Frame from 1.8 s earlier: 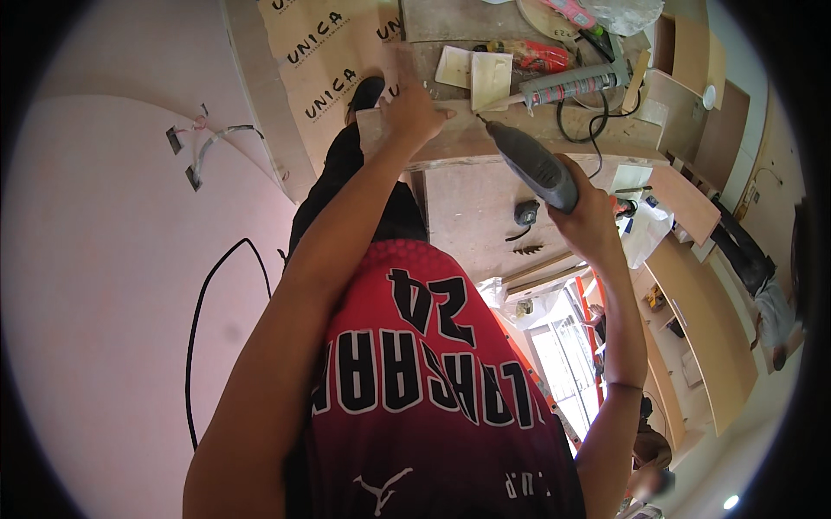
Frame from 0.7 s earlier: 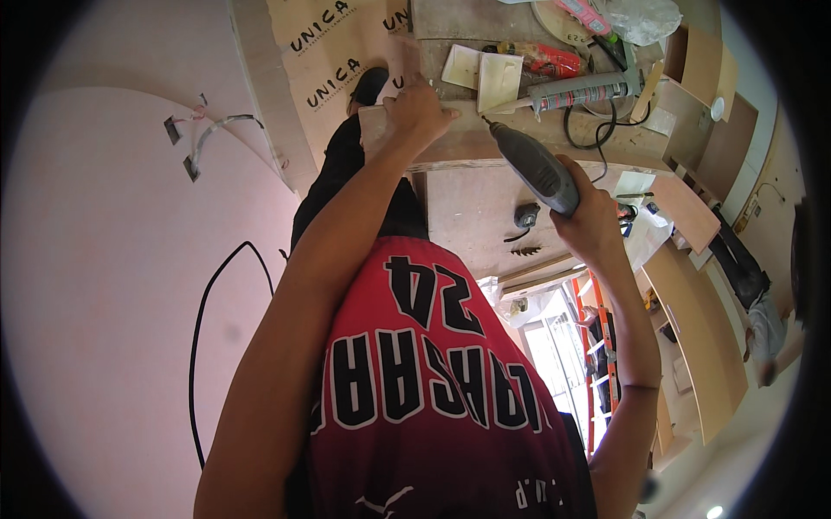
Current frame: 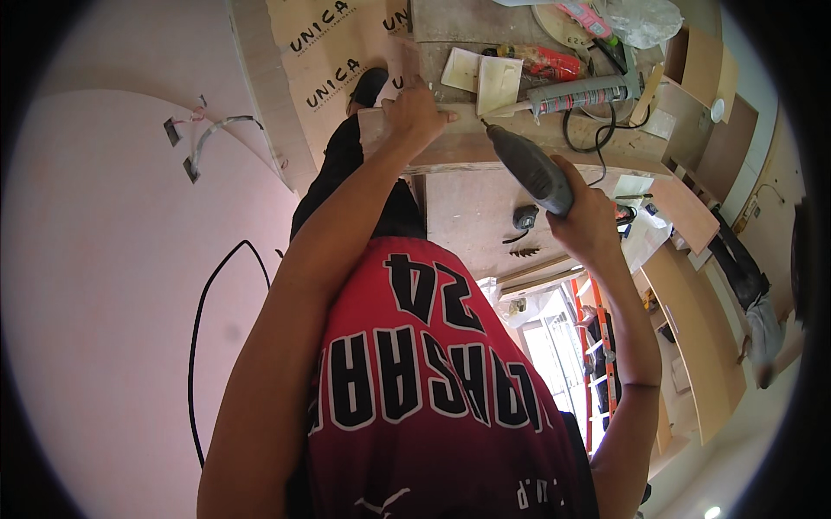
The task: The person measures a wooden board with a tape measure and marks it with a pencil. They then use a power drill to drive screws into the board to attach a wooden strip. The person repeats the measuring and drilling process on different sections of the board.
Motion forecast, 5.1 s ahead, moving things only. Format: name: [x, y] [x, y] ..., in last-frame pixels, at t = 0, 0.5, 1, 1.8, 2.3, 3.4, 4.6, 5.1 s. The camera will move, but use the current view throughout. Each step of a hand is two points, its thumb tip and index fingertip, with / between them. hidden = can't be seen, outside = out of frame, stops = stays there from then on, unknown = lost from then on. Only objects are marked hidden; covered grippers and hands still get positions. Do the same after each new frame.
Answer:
gray corded power drill: [534, 171] [528, 170] [544, 195] [459, 250] [447, 243] [453, 236] stops
black tape measure with green blade: [525, 217] [525, 217] [525, 217] [525, 217] [525, 217] [502, 239] [486, 259] [496, 224]
left hand: [455, 119]/[413, 81] [455, 120]/[416, 83] [456, 119]/[415, 79] [498, 212]/[486, 208] [472, 221]/[461, 203] [500, 249]/[532, 257] [505, 249]/[510, 242] [525, 223]/[531, 221]
right hand: [554, 209]/[554, 157] [555, 205]/[548, 153] [561, 233]/[567, 184] [442, 263]/[471, 256] [432, 252]/[441, 245] [510, 256]/[532, 249] [491, 267]/[509, 258] [506, 245]/[521, 237]

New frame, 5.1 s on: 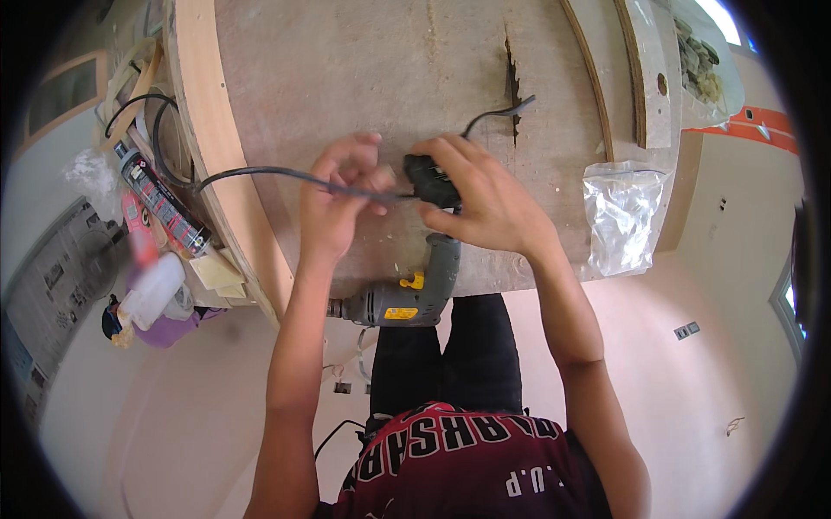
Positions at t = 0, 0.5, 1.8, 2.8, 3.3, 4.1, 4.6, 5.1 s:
black tape measure with green blade: [434, 180] [443, 204] [589, 141] [594, 136] [593, 135] [585, 135] [575, 143] [575, 149]
long light wooden strip: [221, 149] [221, 149] [221, 149] [221, 149] [221, 149] [221, 149] [221, 149] [227, 133]
left hand: [372, 173]/[368, 154] [388, 214]/[385, 174] [228, 167]/[222, 158] [219, 170]/[216, 158] [221, 169]/[218, 157] [222, 174]/[222, 158] [199, 51]/[174, 16] outside
right hand: [432, 208]/[427, 155] [429, 229]/[423, 179] [558, 138]/[565, 127] [552, 132]/[560, 128] [550, 132]/[559, 127] [553, 134]/[561, 128] stops

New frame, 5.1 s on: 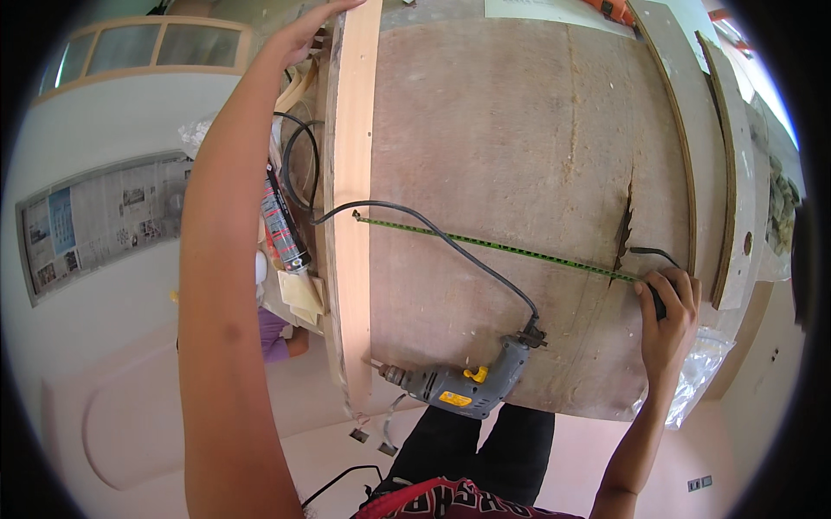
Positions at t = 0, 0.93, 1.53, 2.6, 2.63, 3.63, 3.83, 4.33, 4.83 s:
long light wooden strip: [353, 175] [351, 183] [354, 182] [370, 188] stops
left hand: outside/[345, 15] [355, 4]/[342, 21] [357, 1]/[342, 14] [349, 233]/[364, 213] [347, 234]/[362, 213] [340, 230]/[355, 211] stops

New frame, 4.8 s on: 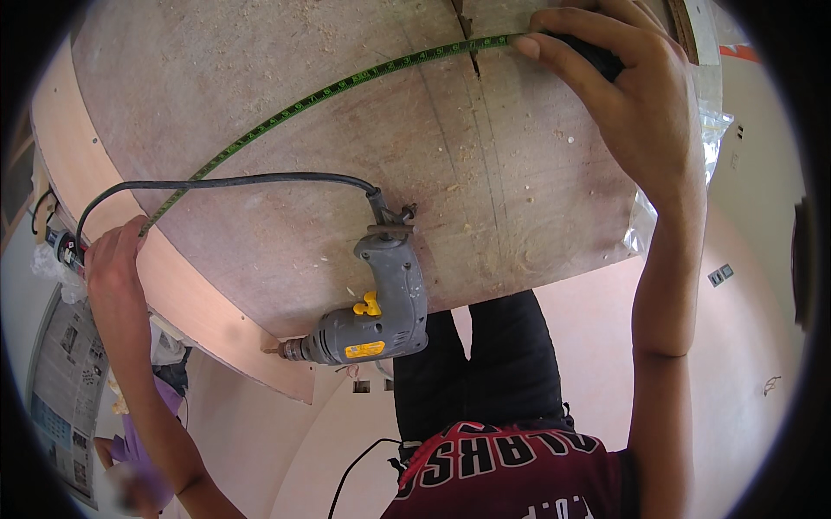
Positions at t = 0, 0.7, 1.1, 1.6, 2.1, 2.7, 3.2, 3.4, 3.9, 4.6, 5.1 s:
long light wooden strip: [101, 192] [101, 192] [101, 192] [101, 192] [145, 178] [135, 186] [133, 189] [134, 192] [106, 199] stops
left hand: [131, 252]/[134, 218] [134, 256]/[136, 223] [134, 253]/[134, 224] [55, 254]/[38, 207] unknown
right hand: [534, 42]/[545, 26] [531, 46]/[544, 34] [533, 47]/[545, 33] [567, 69]/[575, 48] [558, 57]/[558, 33] [557, 60]/[558, 36] [558, 62]/[557, 37] [561, 65]/[560, 37] [561, 55]/[567, 34] [536, 44]/[544, 24] [526, 42]/[543, 28]

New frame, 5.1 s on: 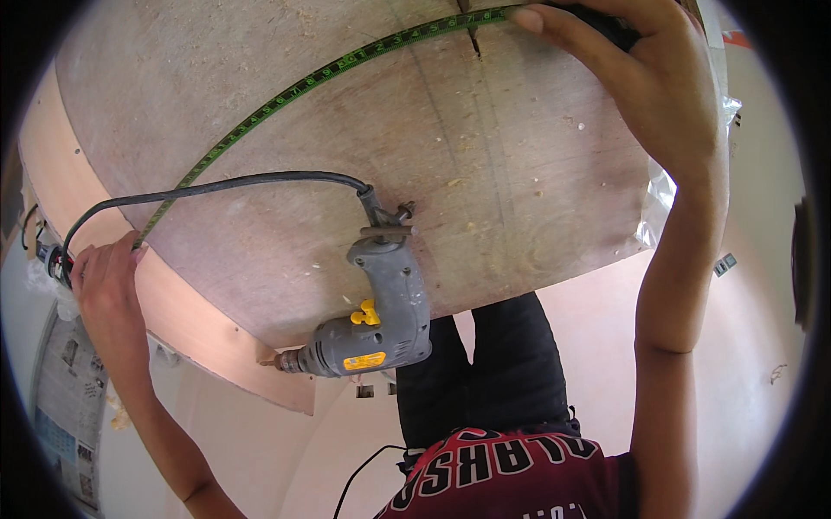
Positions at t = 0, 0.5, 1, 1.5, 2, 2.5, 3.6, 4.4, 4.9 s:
black tape measure with green blade: [606, 26] [607, 28] [604, 28] [608, 55] [596, 32] [594, 37] [598, 40] [608, 36] [605, 28]
long light wooden strip: [88, 205] [88, 205] [88, 205] [88, 205] [143, 197] [138, 193] [138, 196] [84, 219] [84, 219]
left hand: [130, 253]/[127, 236] [127, 257]/[127, 237] [126, 261]/[124, 241] [137, 286]/[130, 243] unknown
right hand: [530, 17]/[546, 3] [535, 17]/[549, 1] [531, 19]/outside [569, 40]/[577, 13] [551, 28]/[557, 4] [556, 36]/[560, 10] [558, 35]/[565, 11] [559, 29]/[564, 6] [535, 15]/outside

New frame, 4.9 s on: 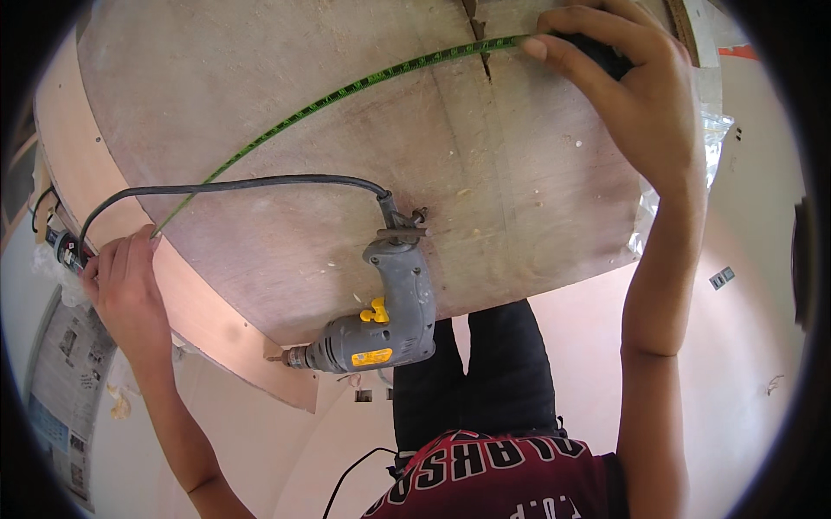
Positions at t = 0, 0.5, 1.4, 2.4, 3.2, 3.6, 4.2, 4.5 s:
black tape measure with green blade: [601, 56] [606, 54] [606, 54] hidden hidden outside outside outside

